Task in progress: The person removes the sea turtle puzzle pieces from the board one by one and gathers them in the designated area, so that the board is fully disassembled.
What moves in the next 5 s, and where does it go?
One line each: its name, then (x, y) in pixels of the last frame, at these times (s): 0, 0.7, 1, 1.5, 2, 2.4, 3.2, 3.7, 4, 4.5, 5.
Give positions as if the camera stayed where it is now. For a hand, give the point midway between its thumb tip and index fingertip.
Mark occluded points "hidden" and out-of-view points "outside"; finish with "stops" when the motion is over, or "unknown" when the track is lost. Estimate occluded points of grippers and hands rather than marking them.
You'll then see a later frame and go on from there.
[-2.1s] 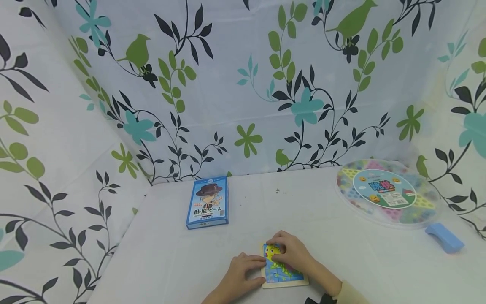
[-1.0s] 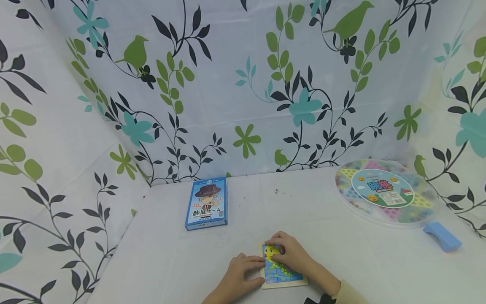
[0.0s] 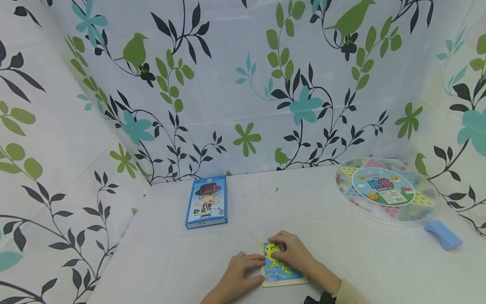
blue corner puzzle piece with yellow turtle face: (270, 248) (270, 248) (270, 247) (271, 247) (279, 239) (288, 235) (309, 225) (311, 225) stops
right hand: (265, 247) (265, 247) (265, 246) (266, 246) (276, 237) (286, 232) (306, 224) (309, 224) stops

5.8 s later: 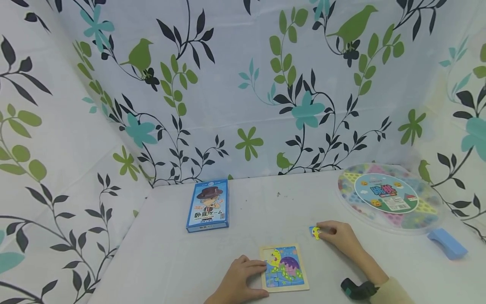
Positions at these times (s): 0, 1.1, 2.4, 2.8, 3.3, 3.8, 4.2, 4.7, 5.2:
right hand: (313, 229) (290, 230) (277, 251) stops

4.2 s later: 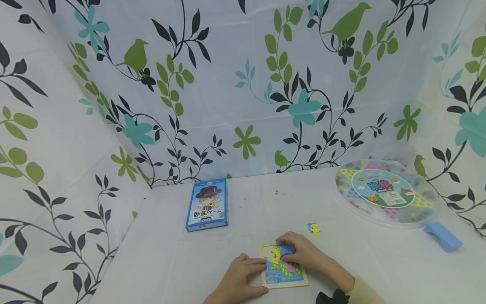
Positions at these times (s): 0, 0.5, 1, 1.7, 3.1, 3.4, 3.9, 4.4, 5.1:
blue edge puzzle piece with yellow patch: (279, 250) (279, 250) (279, 250) (279, 250) (279, 249) (279, 249) (280, 249) (279, 245) (293, 238)
right hand: (273, 250) (272, 251) (273, 248) (273, 249) (274, 249) (274, 249) (276, 249) (276, 245) (290, 237)

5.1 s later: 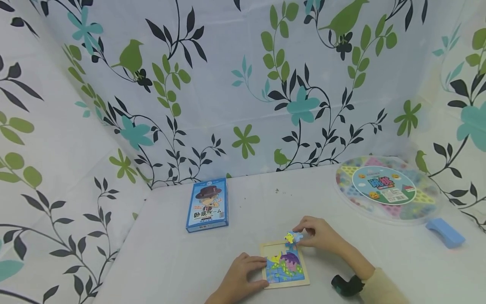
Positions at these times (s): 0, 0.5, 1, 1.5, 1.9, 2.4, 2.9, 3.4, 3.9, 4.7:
blue edge puzzle piece with yellow patch: (293, 237) (307, 230) (320, 225) (329, 221) (331, 223) stops
right hand: (290, 236) (304, 229) (316, 223) (328, 221) (328, 222) (328, 223) (327, 223) (328, 222) (328, 222) (320, 221)

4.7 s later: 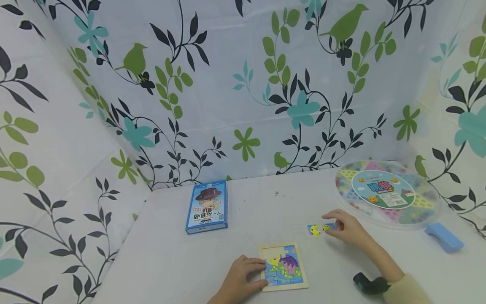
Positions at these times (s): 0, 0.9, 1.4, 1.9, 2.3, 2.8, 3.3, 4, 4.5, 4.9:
right hand: (320, 224) (288, 241) (285, 251) (285, 252) (283, 252) (284, 252) (284, 252) (284, 252) (286, 251) (287, 246)

